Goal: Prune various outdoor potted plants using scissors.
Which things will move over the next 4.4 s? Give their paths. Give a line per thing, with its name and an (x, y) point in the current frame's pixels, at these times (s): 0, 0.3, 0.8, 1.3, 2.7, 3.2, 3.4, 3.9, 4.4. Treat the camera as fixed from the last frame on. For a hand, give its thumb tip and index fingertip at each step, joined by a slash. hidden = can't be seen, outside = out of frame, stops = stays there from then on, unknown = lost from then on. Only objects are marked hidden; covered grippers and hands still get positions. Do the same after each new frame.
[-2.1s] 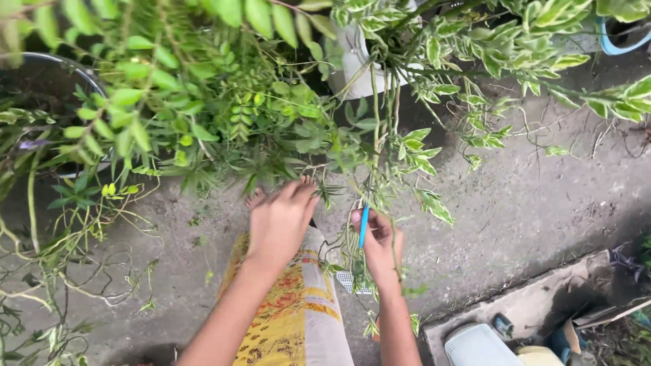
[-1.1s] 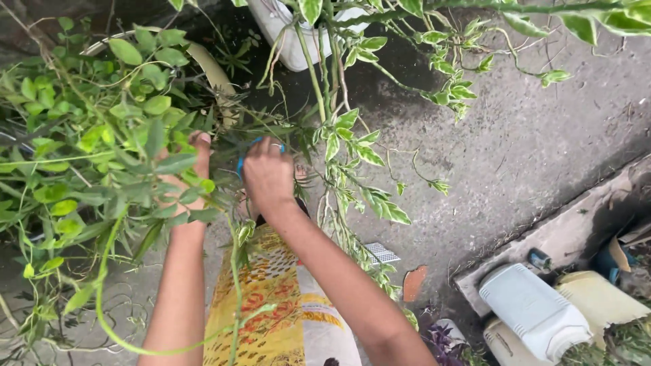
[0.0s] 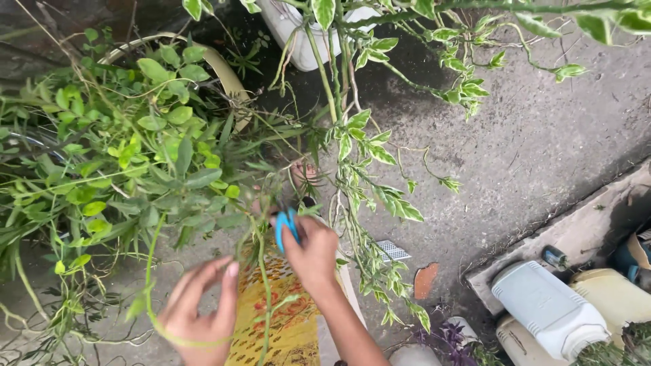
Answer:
blue-handled scissors: (283, 222) (433, 266) (520, 252) (386, 262) (327, 214) (275, 172) (203, 104) (161, 67) (176, 71)
thin vine with oval leaves: (183, 178) (183, 178) (183, 178) (183, 178) (161, 188) (105, 226) (114, 222) (152, 222) (163, 224)
left hand: (230, 265)/(223, 256) (245, 284)/(237, 260) (300, 166)/(301, 154) (207, 202)/(203, 194) (147, 256)/(136, 258) (35, 327)/(44, 324) (58, 322)/(65, 320) (101, 327)/(105, 327) (122, 329)/(116, 321)
right hand: (283, 225)/(291, 229) (423, 257)/(421, 253) (576, 291)/(505, 274) (378, 273)/(377, 251) (314, 224)/(319, 224) (262, 185)/(281, 175) (192, 122)/(230, 113) (155, 76)/(201, 72) (169, 83)/(204, 66)

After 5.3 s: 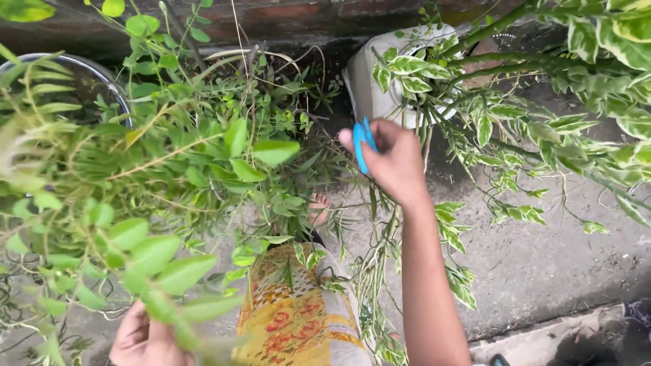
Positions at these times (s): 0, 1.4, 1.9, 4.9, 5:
blue-handled scissors: (360, 134) (369, 240) (377, 203) (401, 244) (401, 245)
thin vine with oval leaves: (239, 224) (309, 228) (332, 220) hidden (517, 60)
left hand: (159, 313)/(152, 298) (283, 270)/(281, 262) (309, 266)/(307, 258) unknown
right hand: (342, 137)/(359, 152) (365, 263)/(365, 256) (364, 209)/(375, 219) (389, 248)/(384, 249) (390, 247)/(385, 249)

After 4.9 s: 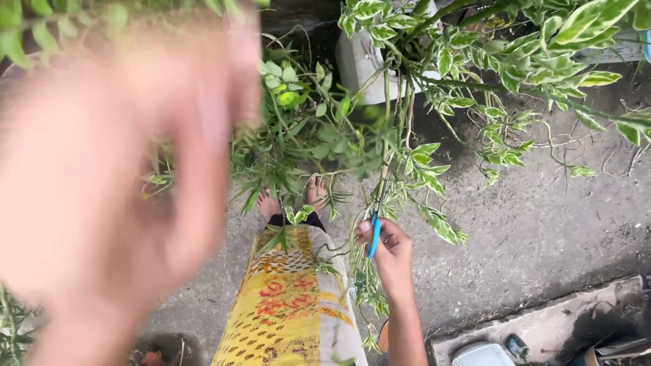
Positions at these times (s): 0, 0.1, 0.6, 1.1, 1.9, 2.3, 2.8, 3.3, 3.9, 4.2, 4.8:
blue-handled scissors: (376, 223) (377, 224) (355, 207) (320, 107) (339, 125) (307, 114) (298, 108) (326, 110) (300, 86) (305, 90) (397, 188)
stem with narrow green leaves: (280, 173) (280, 173) (280, 173) (292, 168) stops
right hand: (365, 227)/(361, 229) (365, 226)/(362, 229) (344, 212)/(350, 215) (315, 115)/(340, 112) (327, 136)/(359, 140) (305, 125)/(331, 111) (296, 117)/(317, 107) (315, 123)/(345, 127) (291, 92)/(309, 90) (296, 97)/(312, 94) (384, 198)/(401, 204)

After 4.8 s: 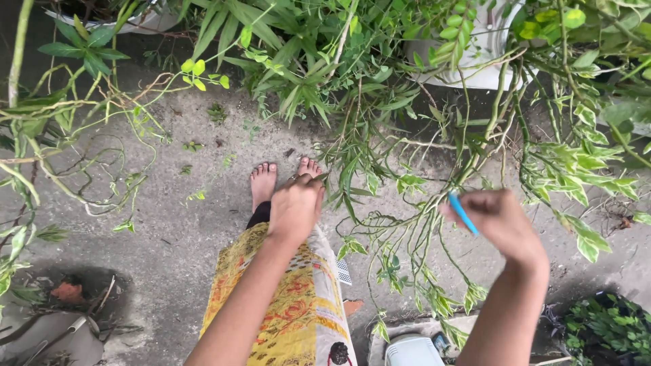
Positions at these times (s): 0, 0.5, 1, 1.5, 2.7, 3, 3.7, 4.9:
blue-handled scissors: (457, 206) (401, 202) (414, 90) (435, 125) (442, 112) (428, 95) (426, 93) (402, 126)
stem with narrow green leaves: (351, 155) (351, 154) (355, 154) (357, 155) (310, 156) stops
left hand: (320, 190)/(318, 188) (326, 191)/(324, 188) (326, 192)/(323, 190) (323, 193)/(320, 192) (245, 179)/(242, 181) stops
right hand: (442, 212)/(452, 222) (396, 207)/(396, 198) (410, 88)/(440, 100) (427, 123)/(429, 137) (433, 116)/(443, 133) (424, 93)/(440, 113) (422, 93)/(438, 114) (395, 125)/(410, 149)

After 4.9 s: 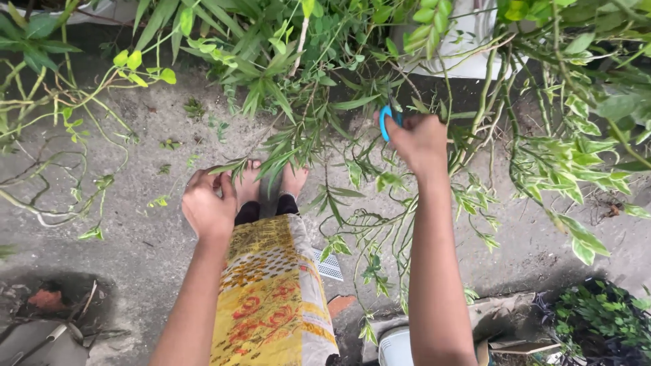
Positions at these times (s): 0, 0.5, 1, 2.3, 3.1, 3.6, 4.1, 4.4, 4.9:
blue-handled scissors: (390, 115) (375, 80) (388, 91) (377, 72) (368, 96) (365, 88) (379, 61) (399, 84) (380, 123)
right hand: (382, 114)/(398, 139) (365, 78)/(389, 98) (382, 85)/(377, 100) (373, 71)/(391, 77) (361, 83)/(363, 114) (348, 93)/(372, 108) (376, 57)/(392, 63) (393, 71)/(387, 92) (369, 118)/(367, 137)

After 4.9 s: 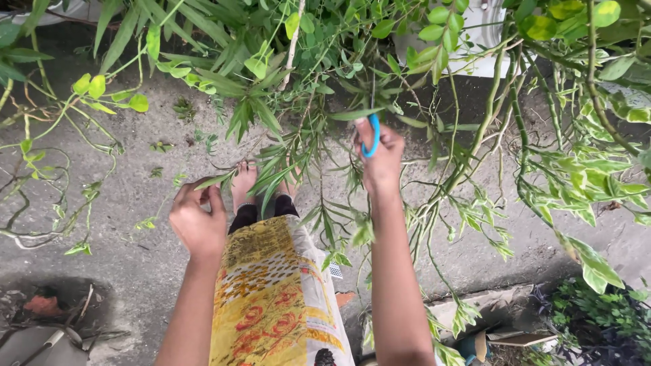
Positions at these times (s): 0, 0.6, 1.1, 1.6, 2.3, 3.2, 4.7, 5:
blue-handled scissors: (372, 124) (390, 95) (358, 69) (363, 98) (379, 133) (365, 92) (375, 105) (366, 91)
right hand: (361, 119)/(360, 139) (375, 102)/(393, 112) (356, 71)/(388, 63) (367, 79)/(360, 105) (374, 125)/(372, 140) (364, 80)/(360, 90) (363, 108)/(388, 122) (357, 92)/(379, 102)

